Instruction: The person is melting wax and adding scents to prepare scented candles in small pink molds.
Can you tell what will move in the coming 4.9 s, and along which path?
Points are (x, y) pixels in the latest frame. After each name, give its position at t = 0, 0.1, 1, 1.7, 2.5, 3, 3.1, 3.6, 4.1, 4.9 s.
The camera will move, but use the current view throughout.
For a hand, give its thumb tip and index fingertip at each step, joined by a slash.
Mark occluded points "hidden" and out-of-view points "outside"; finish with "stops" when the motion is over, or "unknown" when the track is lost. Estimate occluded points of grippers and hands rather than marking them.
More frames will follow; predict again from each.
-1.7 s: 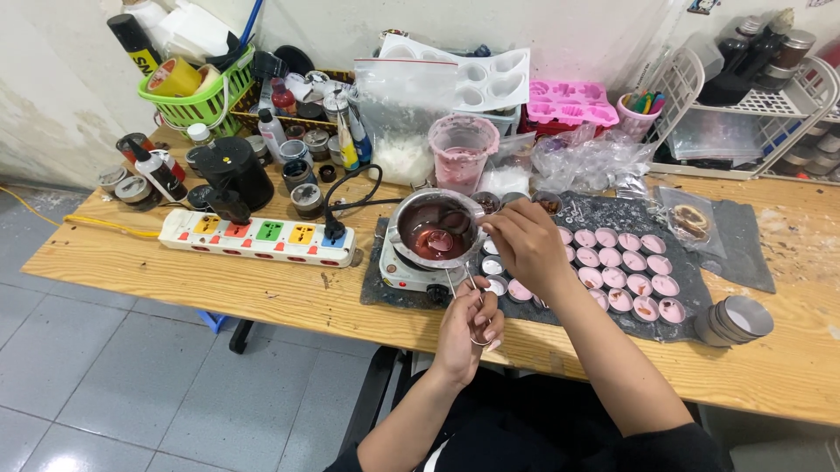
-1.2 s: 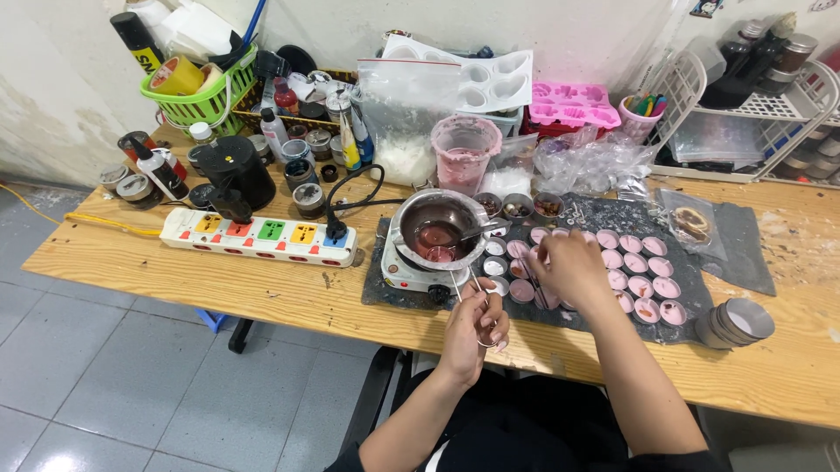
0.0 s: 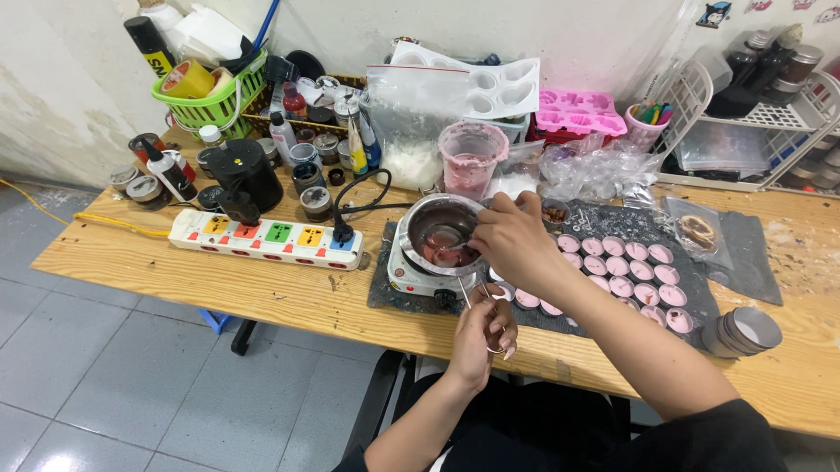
metal tweezers: (467, 245) (468, 241) (469, 232) (463, 233) (504, 259) stops
empty aluminum tealight cup: (448, 256) (448, 252) (441, 244) (443, 245) (476, 252) (487, 247) stops
right hand: (474, 246)/(483, 245) (475, 242)/(483, 240) (487, 231)/(494, 229) (470, 233)/(485, 228) (518, 275)/(525, 268) stops

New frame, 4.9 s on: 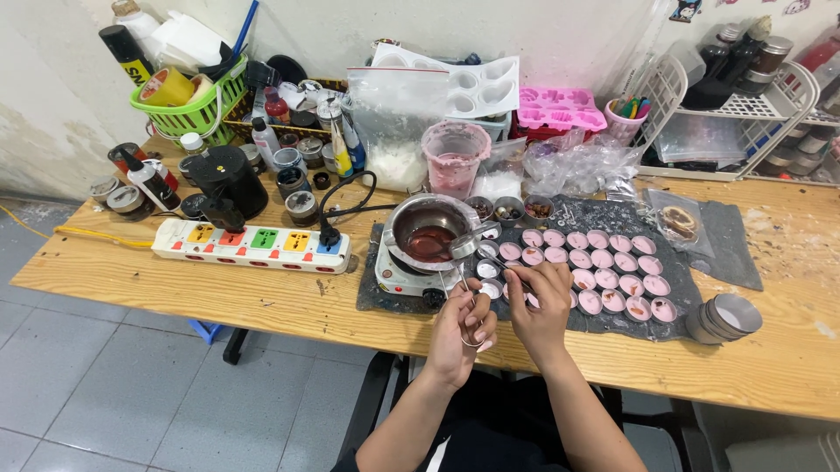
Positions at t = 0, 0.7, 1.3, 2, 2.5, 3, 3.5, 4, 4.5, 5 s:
metal tweezers: (491, 257) (489, 256) (488, 222) (467, 219) (453, 217) (489, 256) (494, 254) (493, 253) (541, 213) (527, 212)
empty aluminum tealight cup: (462, 245) (460, 247) (459, 221) (430, 230) (428, 228) (454, 251) (463, 246) (463, 245) (514, 214) (515, 230)
right hand: (506, 274)/(509, 269) (505, 271)/(510, 267) (501, 223)/(508, 219) (480, 219)/(493, 214) (463, 223)/(474, 223) (505, 270)/(508, 266) (508, 268)/(511, 264) (508, 268)/(512, 265) (550, 211)/(556, 210) (538, 224)/(541, 223)

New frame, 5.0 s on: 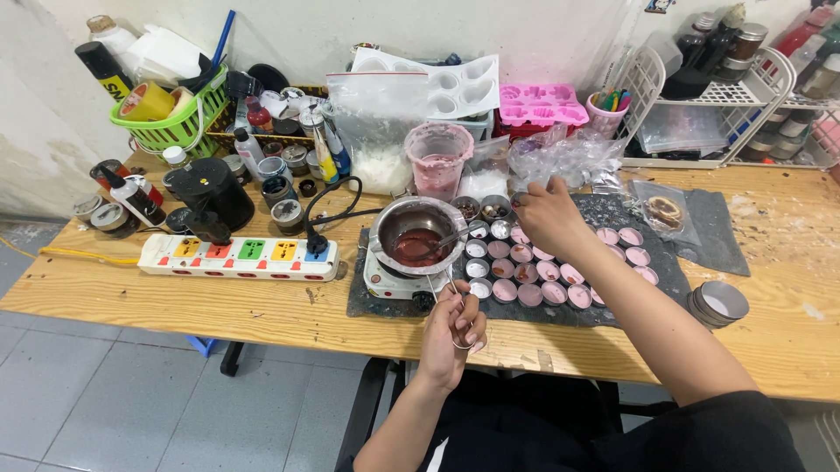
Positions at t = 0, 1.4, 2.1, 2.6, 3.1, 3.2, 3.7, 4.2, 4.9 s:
metal spoon: (448, 240) (448, 240) (448, 240) (448, 240) (448, 240) (448, 240) (448, 240) (448, 240) (428, 247)
metal tweezers: (512, 210) (495, 227) (495, 228) (494, 228) (517, 228) (517, 228) (537, 259) (522, 301) hidden
right hand: (523, 222)/(526, 220) (492, 232)/(500, 230) (493, 233)/(500, 230) (493, 232)/(498, 228) (520, 235)/(528, 232) (520, 234)/(528, 231) (536, 262)/(545, 263) (492, 245)/(493, 226) (465, 250)/(457, 243)

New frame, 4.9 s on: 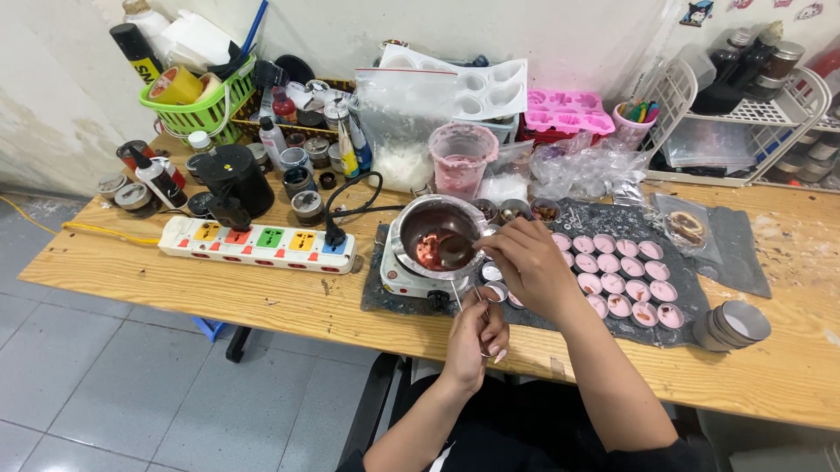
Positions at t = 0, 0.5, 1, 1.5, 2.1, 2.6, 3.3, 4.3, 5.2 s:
metal spoon: (458, 246) (472, 236) (459, 249) (460, 229) (448, 235) (445, 230) (454, 219) (455, 224) (453, 228)
right hand: (488, 252)/(482, 245) (511, 220)/(501, 222) (493, 259)/(486, 248) (496, 245)/(490, 235) (478, 247)/(470, 236) (472, 249)/(465, 238) (479, 246)/(476, 236) (478, 246)/(474, 234) (484, 253)/(477, 240)

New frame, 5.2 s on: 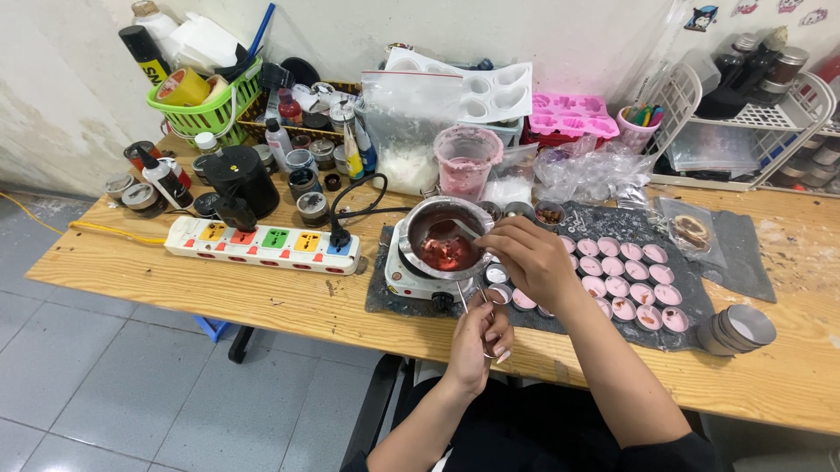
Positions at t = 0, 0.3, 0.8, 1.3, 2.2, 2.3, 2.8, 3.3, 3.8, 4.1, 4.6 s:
metal spoon: (458, 228) (467, 241) (465, 244) (472, 241) (467, 228) (467, 231) (452, 249) (457, 246) (456, 242) (457, 245) (465, 255)
right hand: (488, 253)/(481, 240) (492, 258)/(488, 247) (488, 233)/(486, 233) (520, 216)/(505, 223) (494, 245)/(490, 235) (496, 244)/(491, 236) (493, 225)/(483, 230) (500, 242)/(491, 241) (500, 265)/(495, 263) (495, 277)/(492, 272) (491, 246)/(487, 234)

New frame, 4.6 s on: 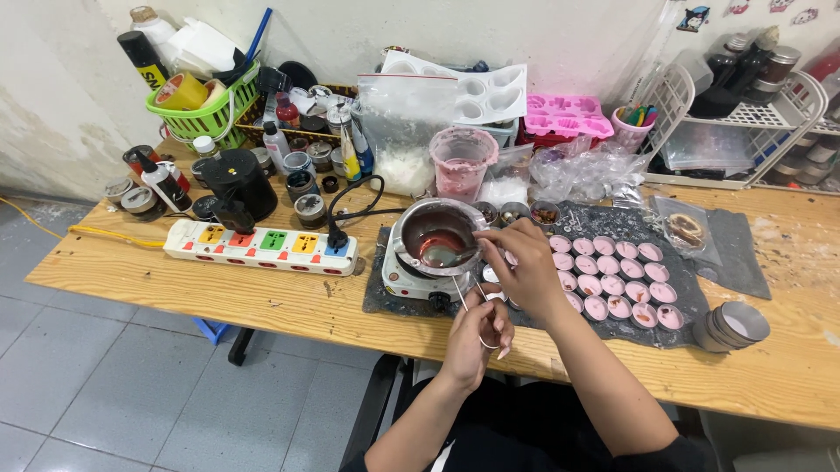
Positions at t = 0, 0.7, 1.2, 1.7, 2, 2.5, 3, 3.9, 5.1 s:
metal tweezers: hidden (526, 277) (470, 262) (443, 266) (492, 252) hidden hidden (559, 255) (541, 210)
pink tealight candle: (650, 252) (650, 252) (650, 252) (650, 252) (650, 252) (648, 251) (646, 251) hidden (456, 241)
left hand: (486, 303)/(503, 291) (499, 292)/(508, 283) (494, 294)/(508, 284) (481, 287)/(504, 285) (488, 294)/(503, 286) (497, 293)/(512, 286) (501, 294)/(512, 288) (479, 305)/(498, 306) (479, 299)/(496, 298)
right hand: (484, 245)/(480, 233) (521, 281)/(537, 284) (498, 272)/(495, 257) (465, 273)/(464, 263) (516, 263)/(513, 251) (631, 228)/(631, 227) (625, 239)/(627, 236) (548, 247)/(551, 236) (553, 235)/(557, 222)

